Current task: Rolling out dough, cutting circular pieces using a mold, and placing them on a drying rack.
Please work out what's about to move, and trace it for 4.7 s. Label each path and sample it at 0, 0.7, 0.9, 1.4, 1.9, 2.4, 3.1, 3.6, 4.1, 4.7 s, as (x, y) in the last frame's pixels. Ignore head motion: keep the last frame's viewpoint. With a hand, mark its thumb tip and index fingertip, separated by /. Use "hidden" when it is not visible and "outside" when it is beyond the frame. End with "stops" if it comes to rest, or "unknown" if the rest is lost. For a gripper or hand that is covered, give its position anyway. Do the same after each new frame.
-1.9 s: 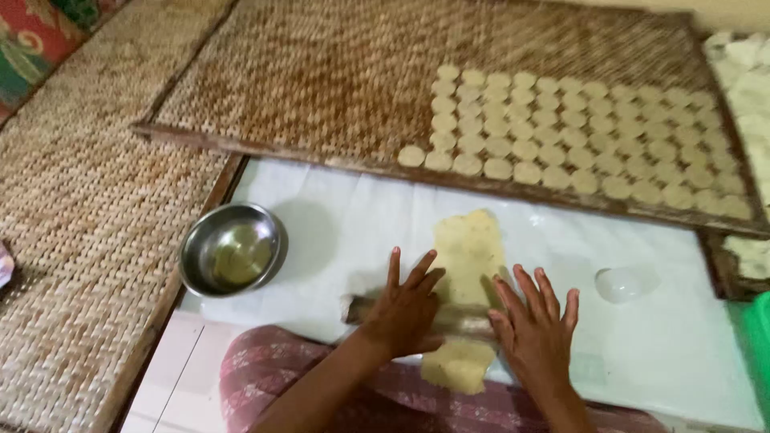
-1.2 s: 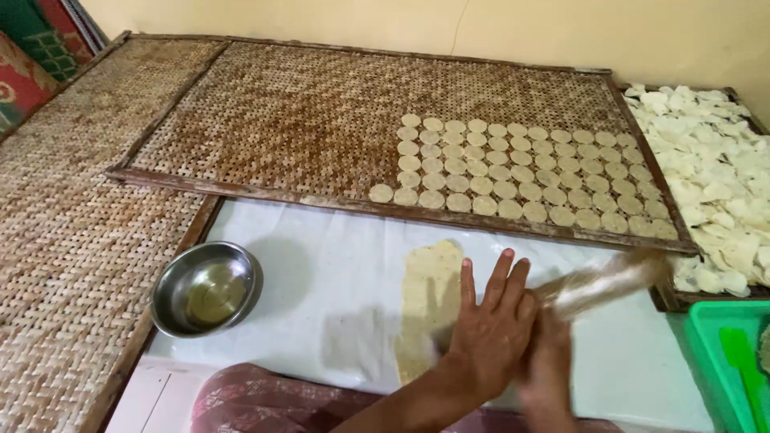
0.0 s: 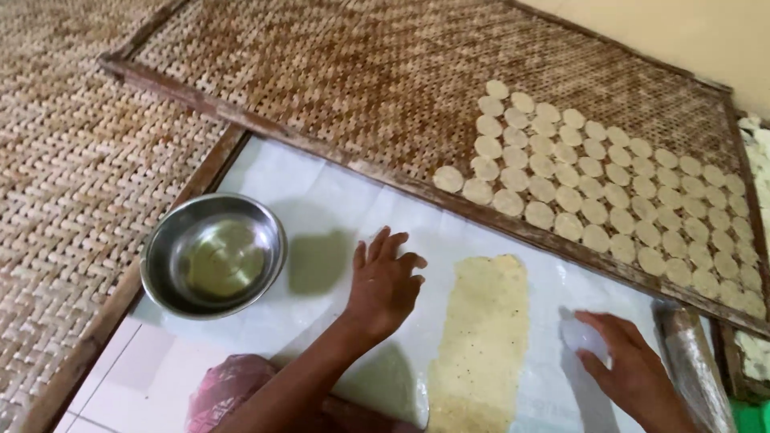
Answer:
small translucent plastic cup mold: (586, 339) (475, 275) (473, 272) (476, 272) (474, 273) (475, 279) (480, 269) (522, 285) (482, 275) (473, 269)
left hand: (419, 283)/(422, 267) (415, 287)/(416, 265) (416, 285)/(416, 263) (413, 287)/(416, 263) (413, 290)/(416, 266) (413, 294)/(417, 272) stops
right hand: (579, 354)/(581, 314) (499, 299)/(464, 255) (506, 296)/(462, 252) (476, 291)/(481, 247) (478, 292)/(474, 251) (483, 297)/(470, 257) (475, 277)/(485, 249) (516, 299)/(515, 264) (484, 295)/(472, 254) (472, 284)/(473, 244)

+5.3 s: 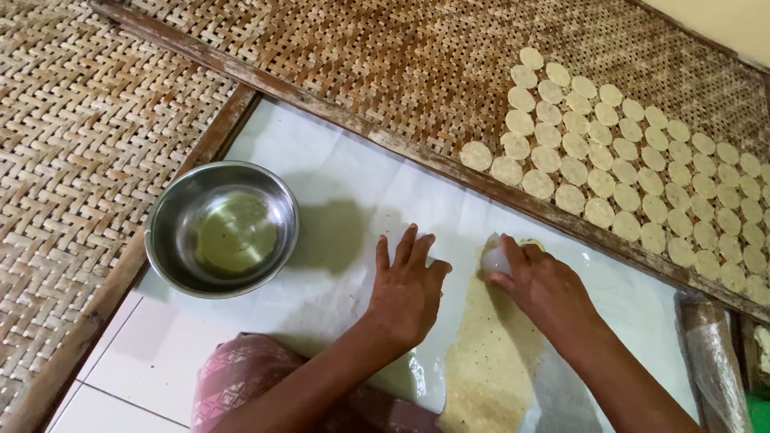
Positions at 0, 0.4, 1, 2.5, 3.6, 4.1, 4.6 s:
small translucent plastic cup mold: (497, 261) (570, 262) (534, 278) (533, 276) (533, 273) (546, 274) (494, 293)
right hand: (494, 277)/(507, 237) (561, 279)/(571, 241) (534, 298)/(531, 253) (549, 302)/(524, 260) (536, 297)/(528, 252) (537, 294)/(550, 256) (500, 321)/(498, 268)

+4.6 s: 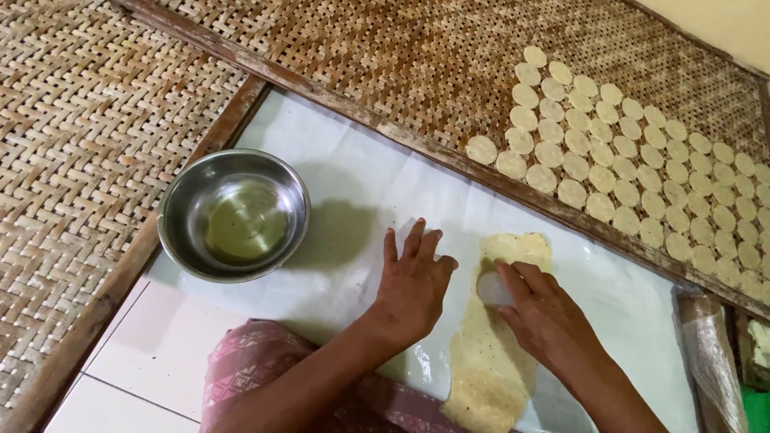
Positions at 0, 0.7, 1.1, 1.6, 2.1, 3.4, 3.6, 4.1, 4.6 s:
small translucent plastic cup mold: (494, 287) (492, 291) (491, 288) (493, 289) (497, 289) (563, 298) (537, 304) (527, 296) (526, 300)
right hand: (500, 315)/(498, 263) (537, 319)/(478, 274) (494, 311)/(490, 261) (489, 313)/(491, 263) (495, 301)/(511, 248) (559, 322)/(559, 272) (539, 328)/(532, 280) (528, 323)/(528, 273) (531, 327)/(525, 273)

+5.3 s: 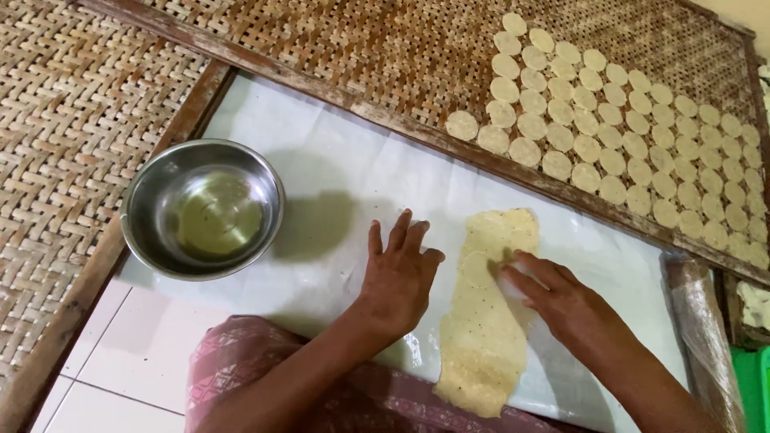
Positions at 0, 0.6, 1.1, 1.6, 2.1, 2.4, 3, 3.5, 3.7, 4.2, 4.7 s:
small translucent plastic cup mold: (513, 283) (511, 279) (514, 276) (516, 278) (477, 305) (470, 302) (470, 304) (469, 301) (470, 303) (471, 299) (477, 302)
left hand: (425, 274)/(435, 258) (424, 273)/(434, 256) (420, 275)/(430, 259) (419, 277)/(431, 259) (419, 280)/(427, 266) (424, 277)/(429, 262) (421, 282)/(427, 267) (420, 284)/(423, 274) stops
right hand: (535, 306)/(503, 267) (517, 300)/(516, 258) (508, 292)/(522, 252) (512, 297)/(518, 252) (481, 333)/(475, 278) (474, 329)/(472, 273) (521, 330)/(459, 282) (474, 329)/(469, 275) (499, 325)/(469, 277) (475, 329)/(474, 274) (470, 317)/(486, 281)

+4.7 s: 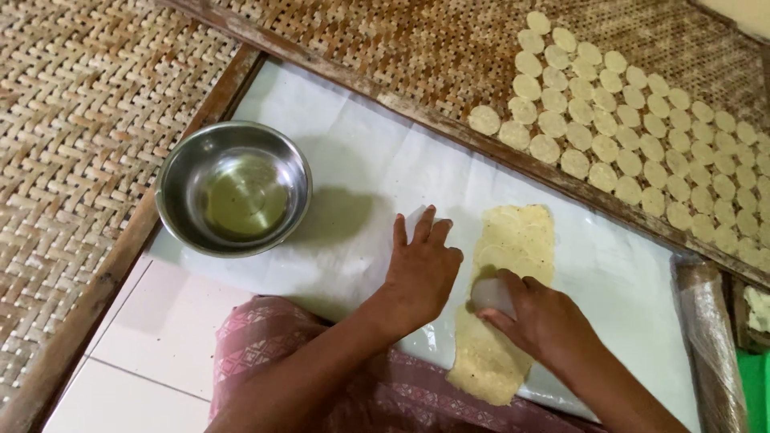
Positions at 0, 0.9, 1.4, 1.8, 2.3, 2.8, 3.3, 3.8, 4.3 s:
small translucent plastic cup mold: (491, 296) (523, 308) (518, 305) (516, 304) (516, 305) (568, 301) (588, 307) stops
left hand: (435, 278)/(439, 272) (431, 269)/(444, 258) (436, 269)/(443, 259) (440, 266)/(442, 260) (441, 269)/(441, 265) (428, 274)/(445, 260) (433, 269)/(443, 257) stops
right hand: (483, 311)/(499, 276) (527, 332)/(520, 281) (519, 329)/(523, 276) (515, 329)/(516, 276) (513, 323)/(524, 276) (559, 317)/(575, 285) (573, 247)/(573, 234) (532, 230)/(530, 212) (555, 212)/(552, 202)

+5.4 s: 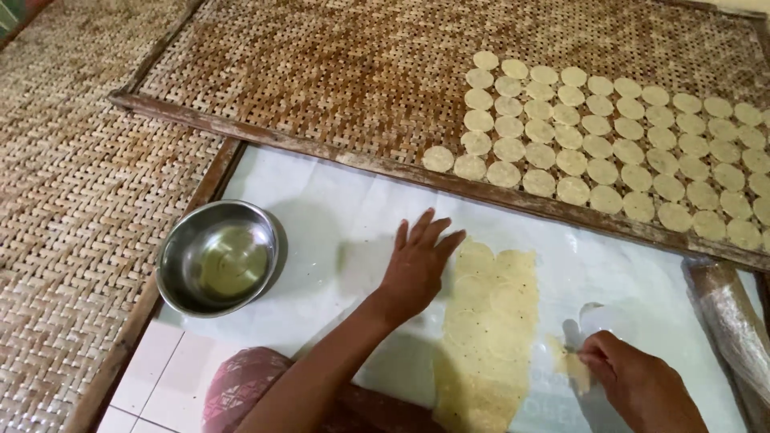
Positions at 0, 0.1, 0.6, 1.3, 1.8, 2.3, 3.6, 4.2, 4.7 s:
left hand: (425, 266)/(458, 233) (440, 261)/(471, 229) (446, 274)/(464, 253) (444, 289)/(464, 260) (460, 279)/(475, 250) (467, 281)/(463, 280) (454, 326)/(458, 316) (450, 393)/(449, 387) (458, 419)/(465, 412)
right hand: (582, 363)/(589, 355) (592, 358)/(593, 346) (607, 355)/(595, 330) (606, 366)/(599, 335) (608, 368)/(601, 335) (612, 369)/(601, 337) (614, 371)/(608, 337) (612, 376)/(608, 336) (569, 399)/(553, 372)

